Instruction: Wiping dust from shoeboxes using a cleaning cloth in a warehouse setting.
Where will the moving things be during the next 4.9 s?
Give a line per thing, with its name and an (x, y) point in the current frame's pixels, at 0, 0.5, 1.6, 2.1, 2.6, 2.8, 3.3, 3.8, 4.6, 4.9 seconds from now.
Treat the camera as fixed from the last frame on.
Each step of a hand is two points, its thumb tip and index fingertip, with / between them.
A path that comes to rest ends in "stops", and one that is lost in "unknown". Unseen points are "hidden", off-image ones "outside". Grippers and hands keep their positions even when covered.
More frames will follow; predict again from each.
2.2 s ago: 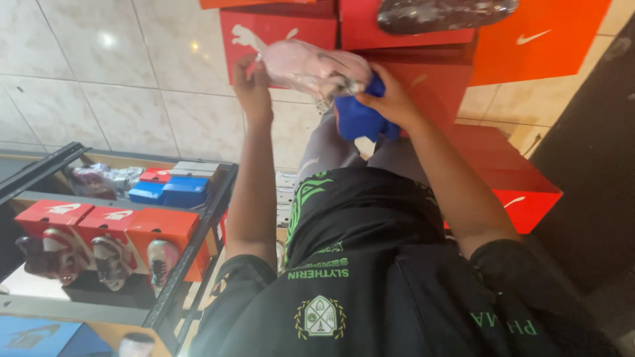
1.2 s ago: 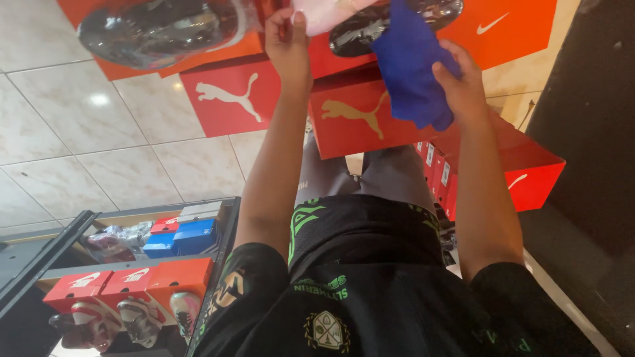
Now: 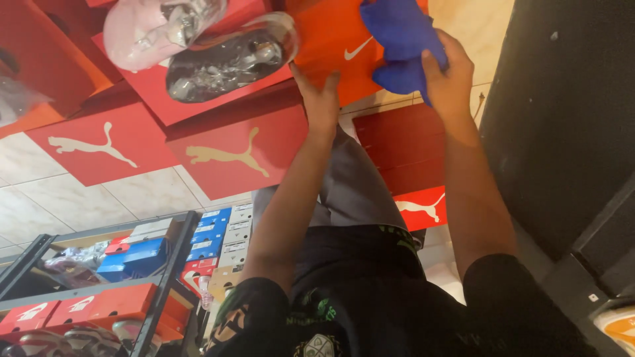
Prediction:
blue cleaning cloth: (402, 45) (404, 42) (225, 162) (239, 150) (218, 165) (228, 146) (249, 137) (259, 155) (279, 185) (199, 159)
orange Nike shoebox: (355, 50) (361, 51) (254, 135) (270, 136) (270, 129) (272, 131) (264, 133) (245, 148) (252, 144) (253, 145)
left hand: (333, 73)/(293, 62) (333, 59)/(308, 54) (182, 197)/(152, 184) (187, 198)/(170, 181) (192, 194)/(173, 177) (195, 194)/(172, 177) (189, 194)/(164, 178) (162, 199)/(144, 183) (197, 182)/(150, 180) (194, 186)/(157, 180)
right hand: (427, 47)/(429, 30) (422, 33)/(433, 13) (236, 187)/(213, 173) (232, 173)/(217, 147) (229, 190)/(207, 171) (221, 160)/(199, 135) (239, 156)/(226, 126) (255, 157)/(256, 124) (276, 175)/(284, 147) (187, 175)/(181, 144)

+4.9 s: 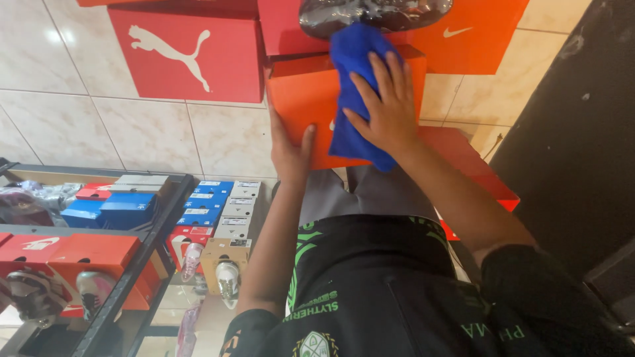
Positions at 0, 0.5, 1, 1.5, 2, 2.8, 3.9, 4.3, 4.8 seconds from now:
blue cleaning cloth: (364, 94) (317, 98) (296, 83) (368, 91) (407, 95) (409, 133) (292, 116) (301, 150) (299, 105)
orange Nike shoebox: (345, 111) (348, 112) (346, 112) (348, 111) (349, 111) (352, 111) (363, 109) stops
left hand: (310, 126)/(270, 108) (307, 131)/(272, 109) (302, 127)/(268, 110) (287, 127)/(273, 105) (287, 128)/(276, 106) (288, 125)/(275, 104) (321, 120)/(288, 102) (305, 151)/(290, 129) (300, 107)/(280, 85)
right hand: (343, 107)/(352, 74) (293, 81)/(294, 62) (285, 104)/(281, 67) (340, 113)/(349, 76) (381, 121)/(390, 86) (418, 106)/(427, 74) (359, 127)/(375, 81) stops

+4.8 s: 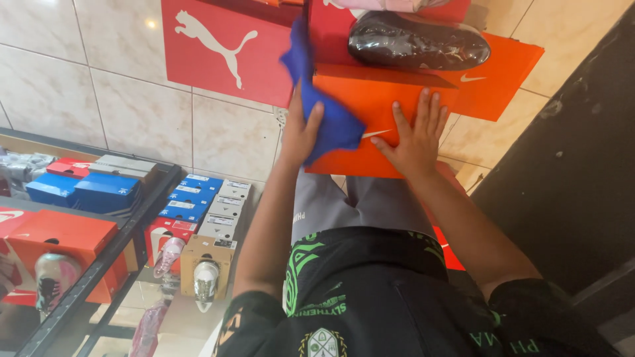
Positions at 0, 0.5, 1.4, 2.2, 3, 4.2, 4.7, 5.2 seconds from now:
blue cleaning cloth: (319, 104) (292, 184) (416, 28) (416, 36) (444, 47) (289, 178) (287, 190) (208, 166)
orange Nike shoebox: (377, 123) (366, 131) (377, 96) (360, 97) (364, 99) (394, 105) (375, 129) (280, 100)
left hand: (320, 107)/(305, 81) (278, 169)/(276, 156) (455, 44)/outside (435, 61)/(450, 11) (456, 71)/(486, 37) (301, 157)/(319, 147) (315, 158)/(297, 130) (218, 131)/(215, 114)
right hand: (369, 137)/(395, 99) (385, 143)/(393, 110) (495, 72)/(477, 42) (490, 68)/(470, 69) (493, 68)/(468, 42) (555, 129)/(502, 104) (430, 149)/(448, 124) (345, 117)/(359, 83)

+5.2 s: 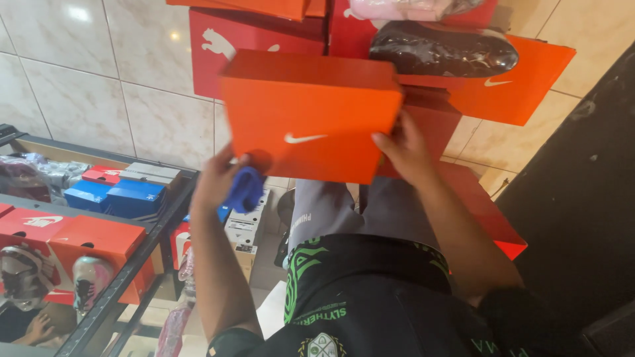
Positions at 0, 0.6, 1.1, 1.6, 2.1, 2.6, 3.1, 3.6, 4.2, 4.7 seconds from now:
blue cleaning cloth: (244, 188) (172, 142) (467, 146) (543, 84) (526, 85) (580, 204) (412, 192) (376, 137) (374, 127) (361, 124)
orange Nike shoebox: (310, 121) (233, 84) (197, 60) stops
orange Nike shoebox: (504, 81) (504, 81) (504, 81) (497, 48) (492, 43) (583, 125) (386, 137) (348, 128) stops
left hand: (253, 156)/(249, 138) (176, 113)/(163, 111) (468, 133)/(483, 111) (464, 47)/(432, 41) (441, 36)/(432, 35) (525, 108)/(510, 79) (329, 129)/(318, 108) (294, 123)/(284, 106) (296, 125)/(291, 112) (291, 127)/(287, 100)
right hand: (375, 137)/(387, 103) (279, 110)/(302, 74) (448, 157)/(456, 121) (550, 79)/(561, 70) (538, 82)/(548, 72) (591, 190)/(604, 185) (417, 185)/(428, 169) (375, 163)/(415, 134) (361, 136)/(380, 111) (340, 136)/(354, 108)

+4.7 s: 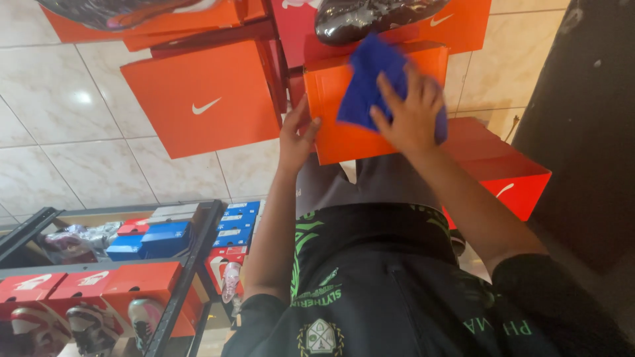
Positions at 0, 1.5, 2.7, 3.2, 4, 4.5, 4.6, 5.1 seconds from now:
blue cleaning cloth: (385, 91) (420, 97) (371, 80) (386, 76) (359, 119) (347, 119) (362, 129) (367, 100)
orange Nike shoebox: (373, 105) (378, 102) (385, 101) (393, 99) (404, 97) (402, 103) (403, 100) (401, 95)
left hand: (317, 120)/(304, 97) (323, 118)/(312, 96) (297, 116)/(300, 101) (306, 127)/(305, 113) (301, 149)/(292, 134) (301, 144)/(294, 127) (302, 141)/(295, 125) (335, 124)/(320, 104)
right hand: (367, 111)/(373, 78) (393, 118)/(404, 89) (350, 108)/(357, 69) (365, 103)/(374, 63) (348, 157)/(333, 132) (336, 156)/(335, 119) (350, 167)/(349, 132) (356, 129)/(363, 90)

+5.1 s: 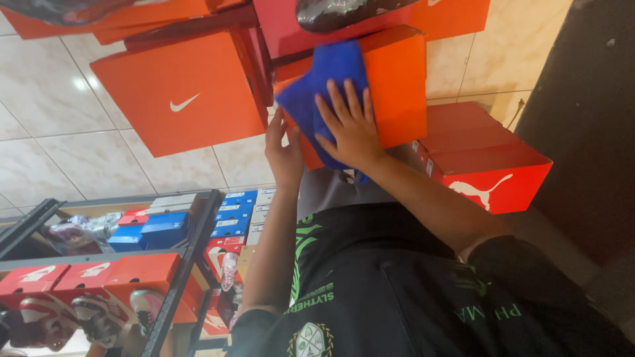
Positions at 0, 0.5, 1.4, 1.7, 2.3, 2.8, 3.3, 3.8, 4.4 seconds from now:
blue cleaning cloth: (327, 101) (335, 89) (353, 86) (290, 97) (308, 93) (383, 76) (323, 82) (326, 121) (392, 126)
orange Nike shoebox: (355, 99) (338, 97) (328, 116) (332, 112) (334, 112) (336, 111) (339, 108) stops
left hand: (294, 127)/(278, 108) (280, 128)/(262, 108) (290, 125)/(266, 109) (292, 125)/(269, 107) (291, 124)/(268, 107) (292, 120)/(267, 101) (292, 120)/(268, 102) (285, 126)/(268, 102) (285, 124)/(253, 100)
right hand: (319, 131)/(322, 92) (322, 112)/(327, 71) (319, 85)/(307, 55) (260, 97)/(248, 70) (276, 91)/(274, 63) (353, 79)/(357, 51) (315, 111)/(303, 72) (325, 154)/(323, 117) (398, 109)/(406, 96)

